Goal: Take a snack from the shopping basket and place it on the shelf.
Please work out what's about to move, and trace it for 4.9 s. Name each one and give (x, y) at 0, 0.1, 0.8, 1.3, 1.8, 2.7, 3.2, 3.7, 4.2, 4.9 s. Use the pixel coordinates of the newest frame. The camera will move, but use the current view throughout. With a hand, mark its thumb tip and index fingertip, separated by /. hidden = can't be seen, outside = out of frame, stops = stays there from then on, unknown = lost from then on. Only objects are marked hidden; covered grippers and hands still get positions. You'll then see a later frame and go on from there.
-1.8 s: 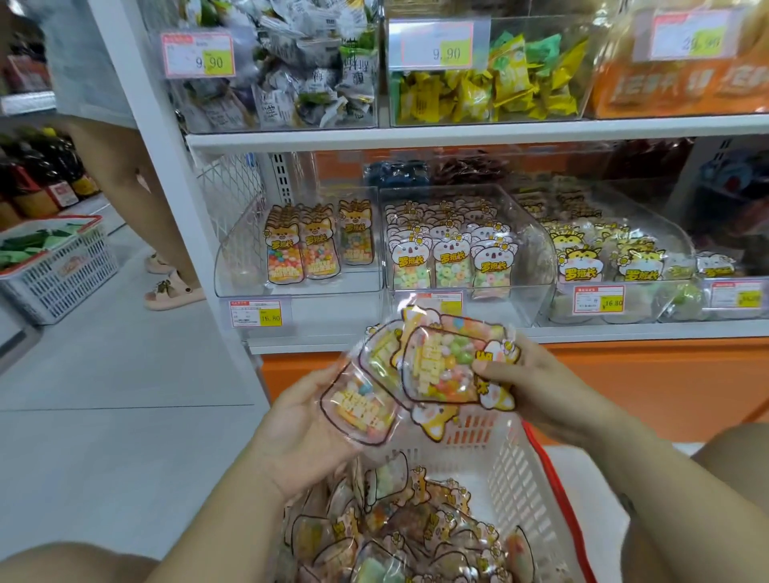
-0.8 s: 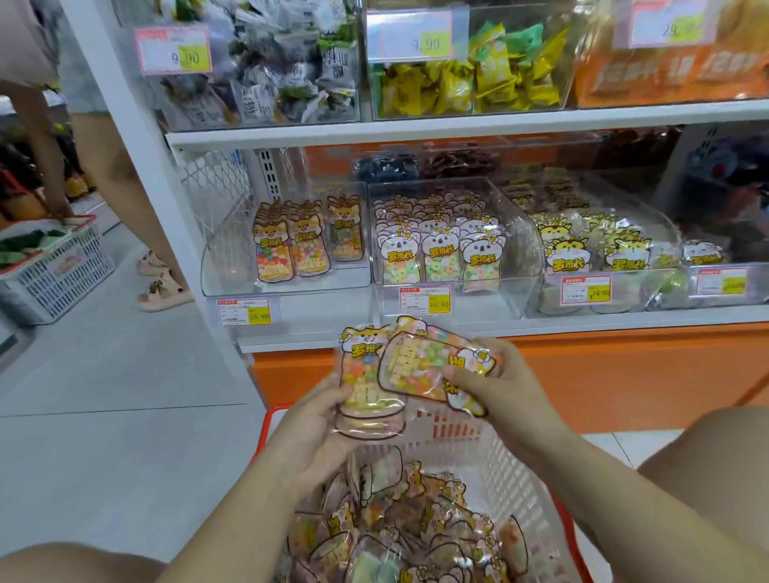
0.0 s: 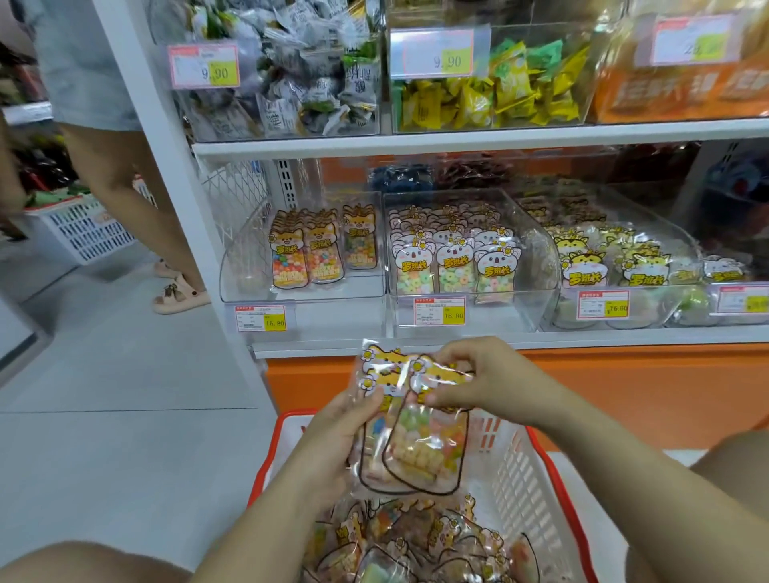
bunch of dog-print candy packets: (411, 421) (409, 424) (351, 270) (338, 244) (354, 255) (357, 247) (357, 247) (358, 249) (360, 251) (352, 277)
left hand: (391, 393)/(389, 386) (394, 395)/(391, 393) (352, 300)/(317, 233) (340, 269)/(312, 237) (362, 269)/(331, 237) (315, 255)/(314, 227) (320, 263)/(327, 221) (312, 263)/(327, 240) (290, 267)/(296, 242) (297, 306)/(319, 279)
right hand: (421, 409)/(425, 383) (406, 401)/(418, 365) (342, 264)/(350, 265) (347, 243)/(350, 228) (362, 233)/(352, 219) (358, 293)/(342, 272) (353, 295)/(344, 270) (355, 292)/(345, 277) (362, 292)/(345, 269) (333, 252)/(324, 234)

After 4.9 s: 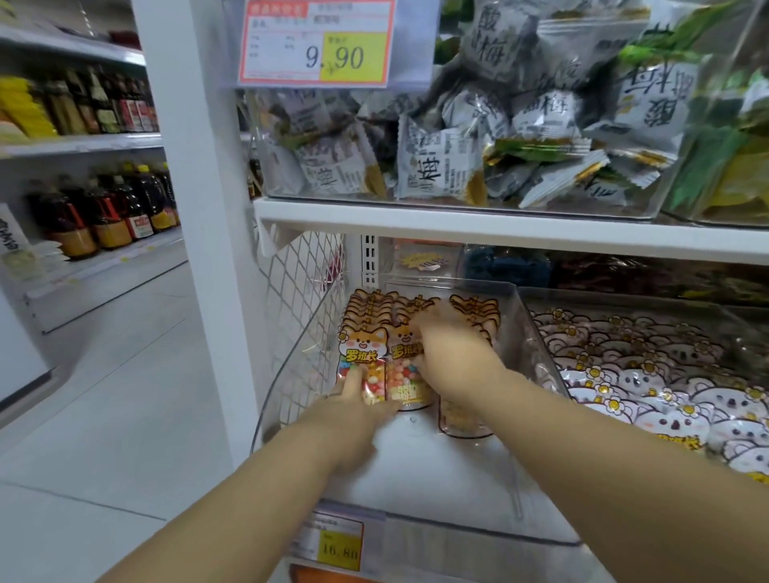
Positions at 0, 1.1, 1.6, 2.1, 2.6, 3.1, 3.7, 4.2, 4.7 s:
bunch of dog-print candy packets: (464, 415) (464, 415) (460, 404) (474, 359) (478, 353) (477, 350) (470, 366) (470, 368) (459, 373)
left hand: (364, 445)/(401, 401) (353, 434)/(404, 396) (361, 422)/(406, 394) (369, 418)/(406, 394) (362, 422)/(407, 391) (362, 424)/(404, 385) (362, 423)/(405, 386) (367, 415)/(406, 388) (378, 432)/(408, 399)
right hand: (431, 367)/(418, 334) (414, 354)/(432, 323) (424, 443)/(408, 418) (454, 388)/(427, 363) (440, 378)/(420, 353) (466, 379)/(443, 345) (409, 433)/(442, 354) (424, 436)/(445, 358) (428, 455)/(436, 378)

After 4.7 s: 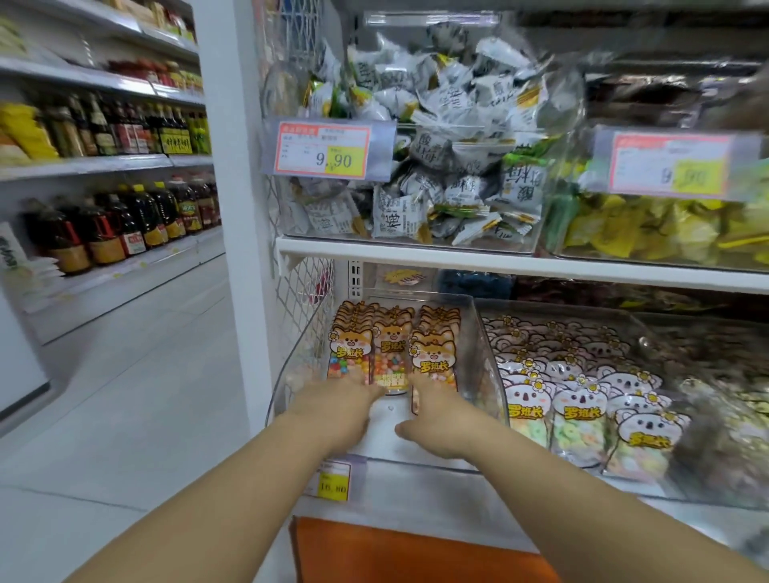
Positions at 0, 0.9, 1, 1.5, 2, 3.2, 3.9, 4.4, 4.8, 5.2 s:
koala-print candy packet: hidden outside outside outside outside outside (665, 399) (577, 430) (582, 430) (588, 430)
tiger-print marshmallow packet: hidden outside outside outside outside outside (543, 441) (540, 427) (612, 418) outside
left hand: (361, 413)/(386, 388) outside outside outside outside outside (542, 432)/(523, 414) (526, 428)/(539, 412) (599, 424)/(584, 398) outside
right hand: (400, 428)/(408, 371) outside outside outside outside outside (683, 410)/(688, 385) (595, 416)/(591, 383) (639, 397)/(625, 376) outside

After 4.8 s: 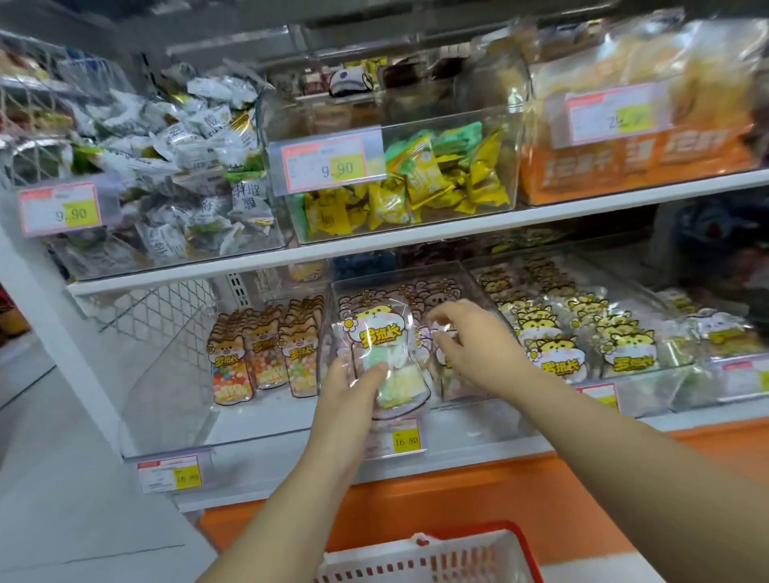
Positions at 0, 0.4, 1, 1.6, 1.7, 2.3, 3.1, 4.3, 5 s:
tiger-print marshmallow packet: (387, 357) (556, 311) (572, 357) (571, 367) (574, 367) (576, 378) stops
left hand: (387, 364)/(380, 346) (545, 327)/(538, 321) (568, 334)/(553, 318) (555, 364)/(559, 348) (561, 365)/(562, 340) outside outside outside outside
right hand: (434, 333)/(428, 319) (567, 315)/(576, 283) (585, 373)/(597, 351) (597, 359)/(591, 355) (595, 358)/(593, 344) outside outside (410, 582)/(411, 575) (388, 546)/(408, 566)

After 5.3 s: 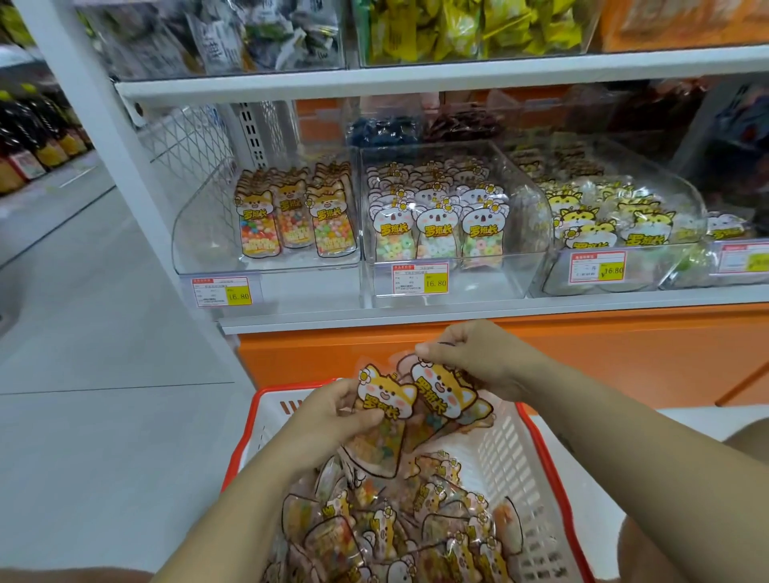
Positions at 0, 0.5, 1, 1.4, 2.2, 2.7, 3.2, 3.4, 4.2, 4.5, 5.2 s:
bunch of dog-print candy packets: (415, 411) (398, 376) (363, 360) (380, 347) (401, 353) (389, 348) (305, 200) (288, 197) (264, 228) (256, 236) (255, 238)
left hand: (381, 417)/(385, 396) (354, 398)/(360, 386) (336, 382)/(351, 374) (340, 368)/(355, 364) (374, 370)/(385, 362) (354, 321)/(377, 326) (312, 230)/(277, 187) (291, 222)/(261, 186) (253, 244)/(221, 175) (257, 268)/(266, 269) (265, 285)/(281, 273)
right hand: (406, 355)/(423, 365) (449, 317)/(435, 333) (523, 268)/(519, 273) (431, 376)/(428, 327) (426, 328)/(434, 323) (388, 358)/(410, 319) (327, 227)/(330, 183) (304, 219)/(305, 185) (258, 255)/(281, 238) (269, 258)/(279, 255) (288, 258)/(286, 260)

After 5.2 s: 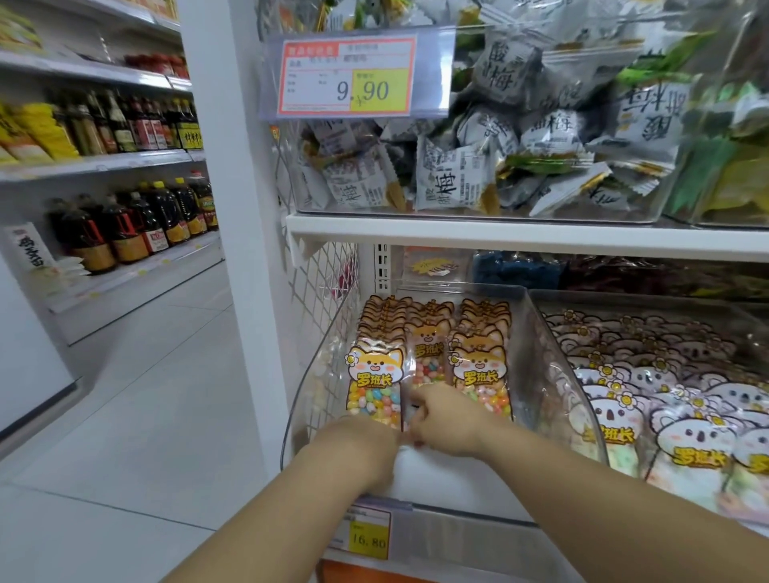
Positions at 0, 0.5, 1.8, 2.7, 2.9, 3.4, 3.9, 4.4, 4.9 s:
left hand: (381, 465)/(398, 440) (377, 450)/(389, 435) outside outside outside outside outside outside outside
right hand: (417, 427)/(413, 428) (432, 430)/(423, 423) outside outside outside outside outside outside outside

